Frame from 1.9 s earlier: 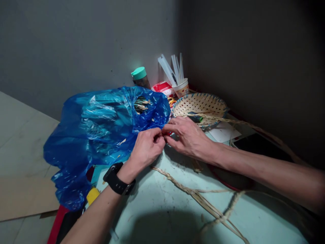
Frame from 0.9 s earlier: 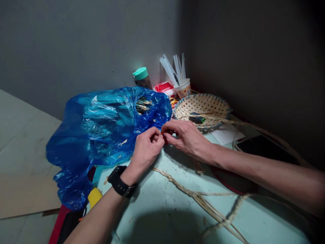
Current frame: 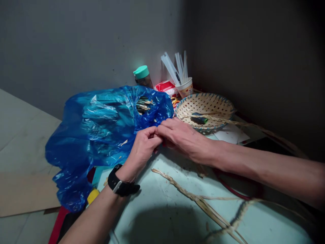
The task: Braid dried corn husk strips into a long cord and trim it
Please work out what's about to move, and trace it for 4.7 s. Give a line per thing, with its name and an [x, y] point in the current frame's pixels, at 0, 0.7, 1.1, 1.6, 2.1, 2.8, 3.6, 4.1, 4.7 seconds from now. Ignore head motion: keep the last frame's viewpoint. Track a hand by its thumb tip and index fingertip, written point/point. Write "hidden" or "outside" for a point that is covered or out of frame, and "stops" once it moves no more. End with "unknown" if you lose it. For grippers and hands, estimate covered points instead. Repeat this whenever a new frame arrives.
small red ribbon: [164, 136] [163, 132] [162, 133] [162, 137] [163, 138] [163, 139] [166, 143] [165, 135] [160, 143]
left hand: [161, 140]/[163, 143] [162, 135]/[162, 137] [163, 137]/[163, 140] [161, 137]/[163, 138] [163, 136]/[161, 140] [163, 138]/[163, 141] [165, 139]/[166, 140] [165, 136]/[161, 136] [161, 137]/[155, 133]
right hand: [165, 138]/[164, 143] [166, 132]/[166, 129] [166, 135]/[165, 132] [165, 134]/[160, 134] [167, 134]/[166, 139] [167, 136]/[166, 136] [166, 139]/[163, 139] [171, 136]/[168, 133] [165, 139]/[164, 141]

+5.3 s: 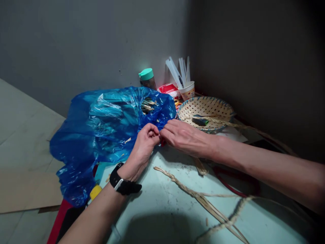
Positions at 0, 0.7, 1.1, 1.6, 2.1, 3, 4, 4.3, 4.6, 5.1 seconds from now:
small red ribbon: [162, 142] [167, 135] [170, 141] [174, 143] [169, 146] [173, 143] [170, 141] [170, 144] [170, 148] [172, 148]
left hand: [162, 140]/[159, 135] [167, 139]/[161, 134] [168, 140]/[162, 135] [172, 147]/[171, 140] [167, 140]/[168, 141] [167, 142]/[168, 142] [168, 138]/[171, 139] [169, 139]/[169, 138] [169, 144]/[171, 145] [168, 143]/[172, 146]
right hand: [167, 136]/[165, 138] [170, 137]/[168, 138] [175, 142]/[170, 145] [179, 140]/[177, 142] [178, 148]/[173, 151] [173, 139]/[170, 140] [173, 139]/[172, 141] [172, 140]/[172, 144] [173, 142]/[175, 146] [169, 139]/[176, 141]

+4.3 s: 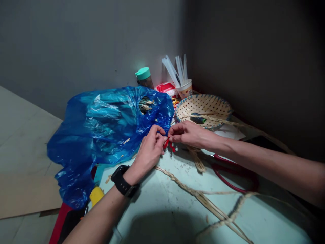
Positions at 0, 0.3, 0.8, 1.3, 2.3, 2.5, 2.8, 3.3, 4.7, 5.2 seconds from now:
small red ribbon: [169, 143] [169, 147] [171, 147] [166, 140] [165, 134] [166, 135] hidden hidden [167, 142] [165, 141]
left hand: [167, 138]/[167, 137] [168, 143]/[170, 144] [167, 142]/[171, 145] [167, 138]/[167, 139] [163, 138]/[165, 147] [164, 137]/[166, 148] [161, 141]/[161, 150] [163, 144]/[163, 151] [167, 140]/[167, 148] [165, 139]/[164, 147]
right hand: [171, 139]/[171, 143] [172, 141]/[174, 145] [168, 138]/[175, 140] [170, 139]/[168, 141] [168, 137]/[167, 138] [169, 136]/[167, 137] [164, 138]/[165, 141] [170, 140]/[168, 142] [169, 139]/[170, 145] [169, 139]/[168, 145]

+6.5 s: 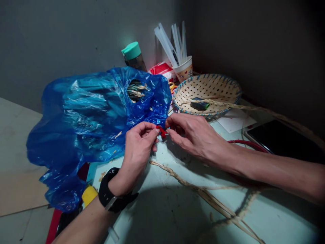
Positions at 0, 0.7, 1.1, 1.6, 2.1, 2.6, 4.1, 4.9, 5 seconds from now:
small red ribbon: [161, 131] [159, 128] [161, 130] [162, 131] [162, 127] [162, 130] [172, 141] [170, 150] [172, 153]
left hand: [163, 129]/[160, 130] [163, 133]/[162, 133] [162, 135]/[163, 137] [164, 132]/[164, 133] [165, 127]/[162, 128] [164, 128]/[163, 132] [167, 141]/[170, 139] [167, 151]/[168, 145] [170, 153]/[172, 147]
right hand: [170, 131]/[168, 132] [167, 132]/[163, 133] [163, 134]/[161, 133] [170, 130]/[167, 133] [167, 125]/[168, 127] [170, 131]/[167, 134] [177, 144]/[181, 147] [182, 154]/[179, 156] [185, 157]/[183, 158]

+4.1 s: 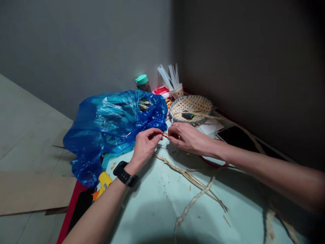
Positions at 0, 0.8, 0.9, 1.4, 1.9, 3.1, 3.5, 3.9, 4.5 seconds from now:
small red ribbon: [166, 136] [163, 139] [164, 142] [166, 138] [165, 136] [163, 134] [165, 135] [156, 127] [152, 127]
right hand: [168, 137]/[172, 140] [170, 141]/[169, 144] [172, 143]/[172, 146] [167, 140]/[166, 144] [167, 134]/[171, 143] [165, 133]/[168, 138] [167, 133]/[168, 136] [164, 133]/[163, 133] [162, 134]/[159, 138]

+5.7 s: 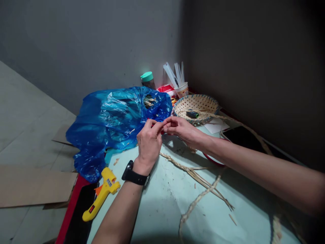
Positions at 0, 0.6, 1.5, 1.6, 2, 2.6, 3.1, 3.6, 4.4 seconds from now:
small red ribbon: [164, 128] [163, 130] [159, 139] [159, 139] [159, 142] [160, 141] [160, 143] [161, 139] [163, 133]
left hand: [160, 128]/[167, 126] [160, 133]/[161, 131] [157, 141]/[160, 140] [157, 140]/[161, 141] [158, 144]/[160, 145] [159, 145]/[161, 144] [159, 147]/[160, 146] [158, 139]/[162, 141] [160, 139]/[161, 140]
right hand: [165, 132]/[164, 126] [166, 133]/[162, 129] [162, 139]/[159, 138] [163, 140]/[159, 139] [164, 143]/[162, 145] [166, 143]/[162, 145] [164, 144]/[161, 146] [161, 135]/[156, 139] [162, 136]/[163, 129]

